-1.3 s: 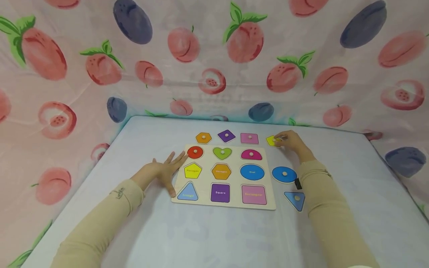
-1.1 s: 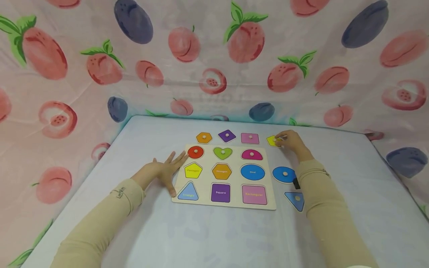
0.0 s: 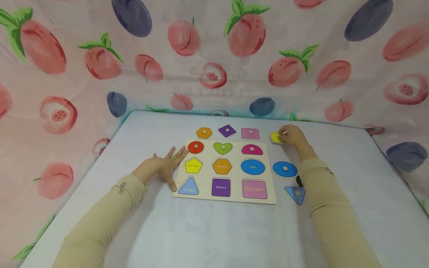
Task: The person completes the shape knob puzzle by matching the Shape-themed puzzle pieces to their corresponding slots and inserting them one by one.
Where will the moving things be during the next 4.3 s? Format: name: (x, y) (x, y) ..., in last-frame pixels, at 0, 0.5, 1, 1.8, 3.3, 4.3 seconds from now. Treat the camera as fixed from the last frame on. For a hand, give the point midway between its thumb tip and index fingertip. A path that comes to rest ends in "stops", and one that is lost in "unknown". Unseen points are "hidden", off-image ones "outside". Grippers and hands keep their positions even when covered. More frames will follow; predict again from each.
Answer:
yellow pentagon puzzle piece: (278, 137) (277, 138) (270, 140) (261, 146) (218, 157) (194, 162)
right hand: (279, 136) (278, 138) (272, 139) (262, 144) (218, 156) (194, 160)

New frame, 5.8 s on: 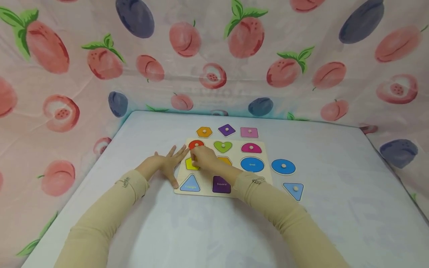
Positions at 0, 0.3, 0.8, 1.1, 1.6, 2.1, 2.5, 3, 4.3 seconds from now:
right hand: (194, 162) (195, 164) (196, 164) (196, 160) (201, 148) (203, 137) (202, 132) (201, 132) (208, 130)

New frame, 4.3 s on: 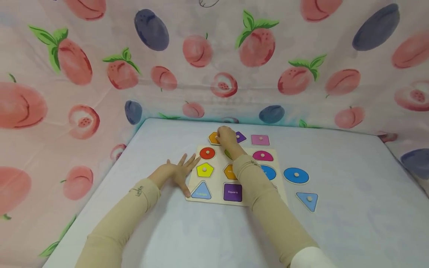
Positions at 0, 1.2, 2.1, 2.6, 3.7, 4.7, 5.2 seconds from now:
orange hexagon puzzle piece: (217, 138) (224, 142) (232, 152) (234, 160) (235, 170) stops
right hand: (219, 137) (226, 142) (233, 152) (236, 159) (236, 170) stops

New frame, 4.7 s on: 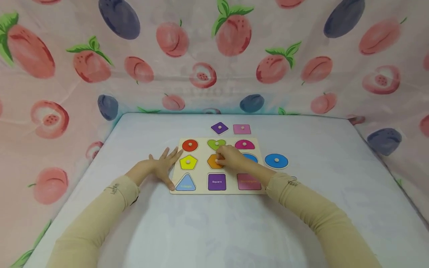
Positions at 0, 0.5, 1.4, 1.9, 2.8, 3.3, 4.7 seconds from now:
right hand: (218, 161) (218, 161) (232, 164) (251, 163) (273, 161) stops

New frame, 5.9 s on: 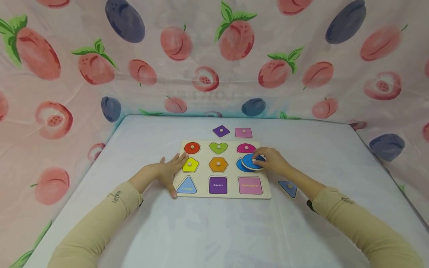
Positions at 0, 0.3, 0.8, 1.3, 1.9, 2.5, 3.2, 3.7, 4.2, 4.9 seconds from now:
right hand: (254, 161) (249, 163) (247, 164) (247, 165) (248, 164) (253, 165) (267, 172) (279, 179) (288, 183) (289, 187)

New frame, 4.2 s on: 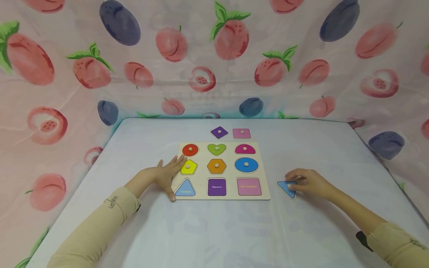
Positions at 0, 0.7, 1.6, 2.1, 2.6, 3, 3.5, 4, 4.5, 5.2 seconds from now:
light blue triangle puzzle piece: (289, 188) (288, 187) (268, 179) (246, 175) (227, 175) (214, 177) (198, 183) (185, 188) stops
right hand: (288, 183) (288, 187) (267, 181) (245, 176) (226, 176) (214, 178) (198, 182) (188, 187) (184, 189) (184, 189)

